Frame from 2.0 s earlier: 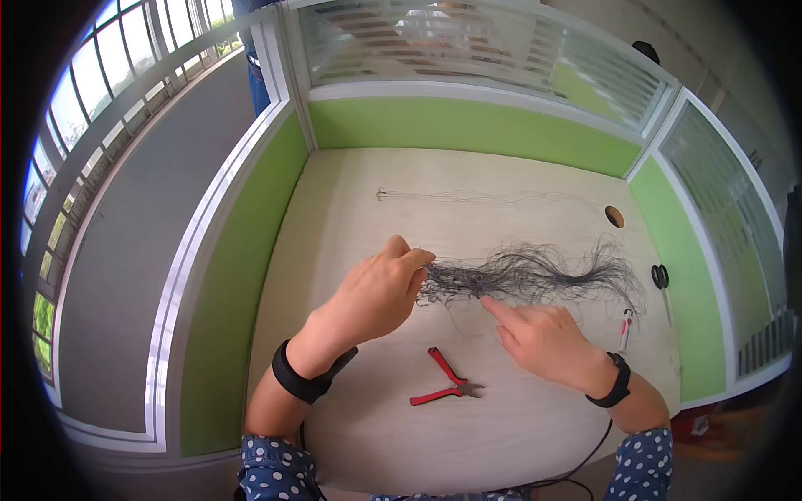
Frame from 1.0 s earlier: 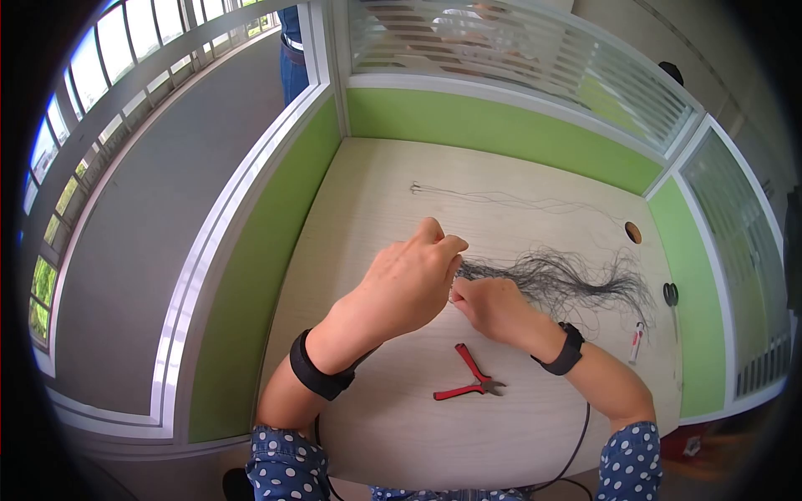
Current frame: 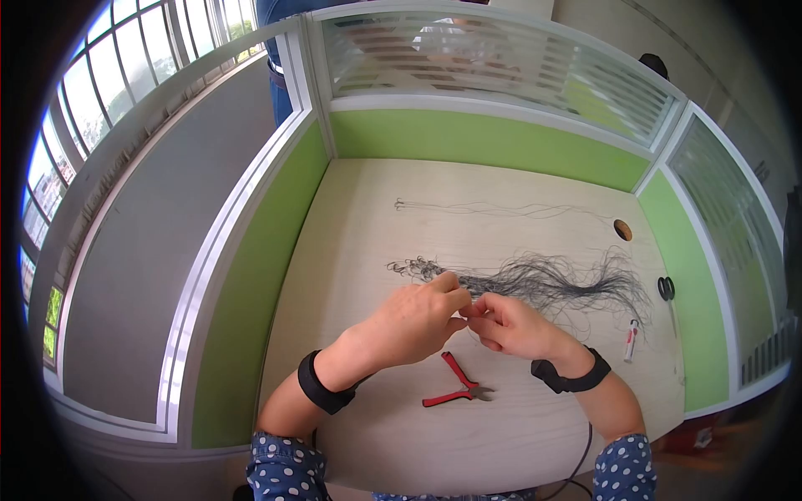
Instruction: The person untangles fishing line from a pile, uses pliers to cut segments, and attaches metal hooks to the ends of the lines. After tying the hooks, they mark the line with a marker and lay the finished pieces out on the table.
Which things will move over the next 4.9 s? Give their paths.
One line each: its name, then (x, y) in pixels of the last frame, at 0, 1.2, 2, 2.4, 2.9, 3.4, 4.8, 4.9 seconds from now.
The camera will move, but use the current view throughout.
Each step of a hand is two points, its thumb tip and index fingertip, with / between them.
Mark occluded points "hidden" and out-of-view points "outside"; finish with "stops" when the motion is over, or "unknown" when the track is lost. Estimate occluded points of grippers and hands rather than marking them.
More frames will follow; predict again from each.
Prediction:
single fishing line with hook: (467, 318) (514, 282) (505, 322) (477, 326) (507, 333) (505, 319) (468, 314) (464, 301)
left hand: (458, 323)/(460, 313) (443, 278)/(437, 275) (417, 320)/(418, 321) (418, 322)/(420, 319) (493, 332)/(494, 324) (462, 289)/(457, 292) (462, 283)/(465, 291) (429, 249)/(432, 255)
right hand: (470, 322)/(473, 326) (598, 281)/(584, 293) (593, 282)/(579, 305) (534, 311)/(540, 325) (517, 323)/(521, 332) (553, 309)/(549, 319) (473, 379)/(468, 354) (483, 381)/(477, 361)

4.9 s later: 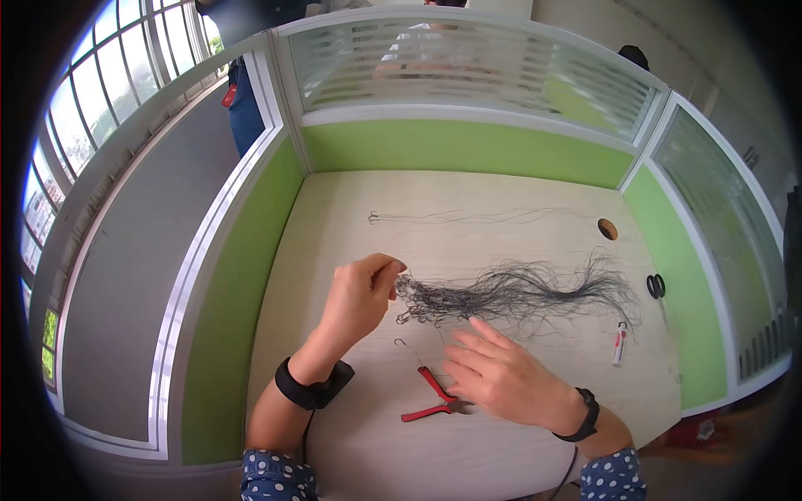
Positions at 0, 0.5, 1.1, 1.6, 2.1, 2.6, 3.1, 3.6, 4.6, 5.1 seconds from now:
single fishing line with hook: (432, 318) (455, 314) (468, 322) (453, 317) (463, 324) (466, 331) (468, 338) (478, 330) (488, 324) (472, 325)
left hand: (395, 266)/(400, 271) (436, 307)/(451, 301) (418, 342)/(467, 318) (443, 304)/(454, 315) (457, 315)/(455, 313) (423, 279)/(442, 292) (460, 333)/(476, 328) (457, 316)/(459, 323) unknown
right hand: (455, 398)/(448, 378) (482, 359)/(485, 352) (486, 356)/(490, 343) (480, 357)/(483, 343) (478, 352)/(484, 337) (510, 358)/(517, 352) (464, 356)/(460, 338) (509, 294)/(490, 314) (499, 320)/(482, 343) (496, 320)/(484, 341)

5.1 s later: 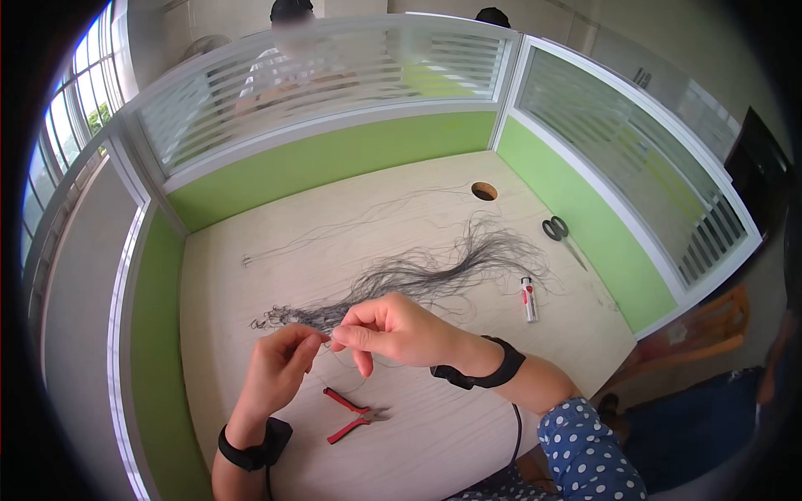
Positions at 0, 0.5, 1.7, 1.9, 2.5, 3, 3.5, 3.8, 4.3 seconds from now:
single fishing line with hook: (331, 341) (323, 344) (335, 343) (334, 358) (357, 361) (341, 377) (340, 368) (349, 375) (347, 363)
left hand: (316, 338)/(325, 343) (296, 324)/(307, 329) (305, 334)/(307, 331) (312, 338)/(318, 333) (353, 413)/(362, 398) (327, 377)/(326, 367) (349, 399)/(352, 388) (329, 370)/(332, 363) (349, 376)/(367, 383)
right hand: (338, 333)/(342, 354) (338, 340)/(345, 353) (371, 355)/(373, 351) (337, 365)/(337, 386) (368, 284)/(345, 296) (363, 383)/(384, 421) (331, 363)/(335, 368) (354, 380)/(370, 406) (333, 355)/(333, 364)

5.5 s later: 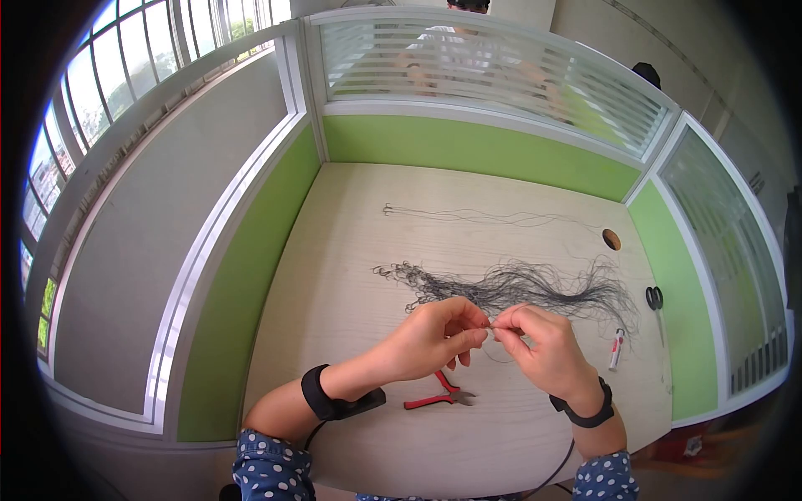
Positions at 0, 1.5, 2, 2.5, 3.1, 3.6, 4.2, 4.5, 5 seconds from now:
red-handled pliers: (446, 393) (446, 393) (446, 393) (446, 393) (464, 345) (479, 333) stops
single fishing line with hook: (493, 332) (493, 322) (489, 328) (502, 330) (512, 320) (508, 315) stops
left hand: (482, 335)/(483, 331) (477, 329)/(474, 323) (482, 330)/(477, 329) (467, 362)/(460, 349) (458, 357)/(460, 354) (493, 335)/(493, 348) (495, 339)/(487, 357) (494, 343)/(483, 360) (494, 342)/(477, 363)
right hand: (501, 330)/(504, 327) (506, 329)/(514, 325) (495, 335)/(502, 331) (507, 328)/(513, 324) (518, 319)/(525, 318) (514, 316)/(519, 316) (509, 319)/(515, 319) stops

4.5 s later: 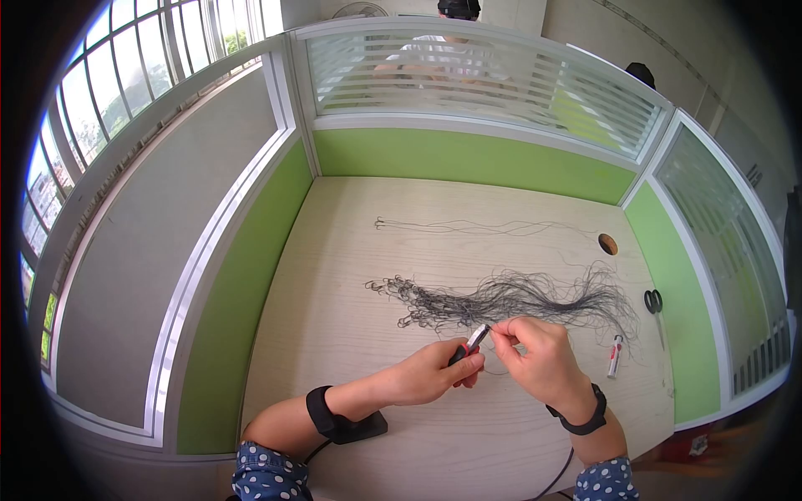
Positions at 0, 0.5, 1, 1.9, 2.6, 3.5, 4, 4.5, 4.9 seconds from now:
red-handled pliers: (464, 352) (464, 352) (467, 356) (469, 358) (458, 344) (473, 381) (476, 407) (476, 417) (478, 420)
single fishing line with hook: (493, 331) (491, 331) (496, 334) (497, 330) (527, 316) (528, 365) (533, 382) (525, 383) (520, 396)
left hand: (484, 357)/(474, 374) (484, 356)/(468, 378) (488, 350)/(469, 387) (490, 351)/(471, 394) (479, 333)/(462, 370) (497, 371)/(480, 402) (504, 394)/(475, 424) (509, 403)/(479, 432) (507, 404)/(483, 433)
right hand: (498, 334)/(504, 334) (496, 335)/(501, 334) (493, 339)/(508, 348) (493, 339)/(496, 331) (578, 265)/(550, 259) (527, 379)/(545, 394) (555, 377)/(561, 402) (522, 396)/(518, 385) (519, 403)/(530, 408)

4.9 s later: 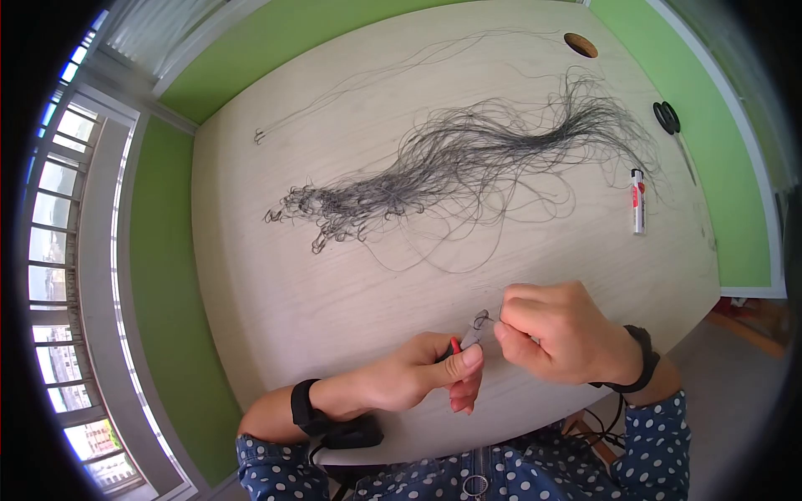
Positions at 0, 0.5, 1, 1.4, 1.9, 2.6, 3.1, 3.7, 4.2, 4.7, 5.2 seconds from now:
red-handled pliers: (459, 348) (459, 355) (449, 336) (427, 348) (420, 352) stops
single fishing line with hook: (500, 319) (502, 326) (503, 308) (497, 313) (433, 318) (390, 194) (395, 82) (375, 9) (414, 94) (405, 142) (420, 151)
left hand: (477, 345)/(456, 389) (477, 362)/(457, 395) (468, 348)/(450, 379) (449, 355)/(451, 318) (414, 337)/(417, 322) (269, 234)/(278, 244) (257, 130)/(261, 151) (330, 95)/(399, 104) (382, 132)/(403, 147) (387, 143)/(408, 148) (402, 153)/(420, 155)
right hand: (501, 331)/(521, 333) (502, 342)/(532, 347) (507, 326)/(527, 332) (501, 328)/(516, 336) (442, 344)/(454, 341) (618, 91)/(549, 129) outside/(580, 48) outside (468, 48)/(479, 93) (406, 183)/(413, 173) (404, 171)/(409, 169)

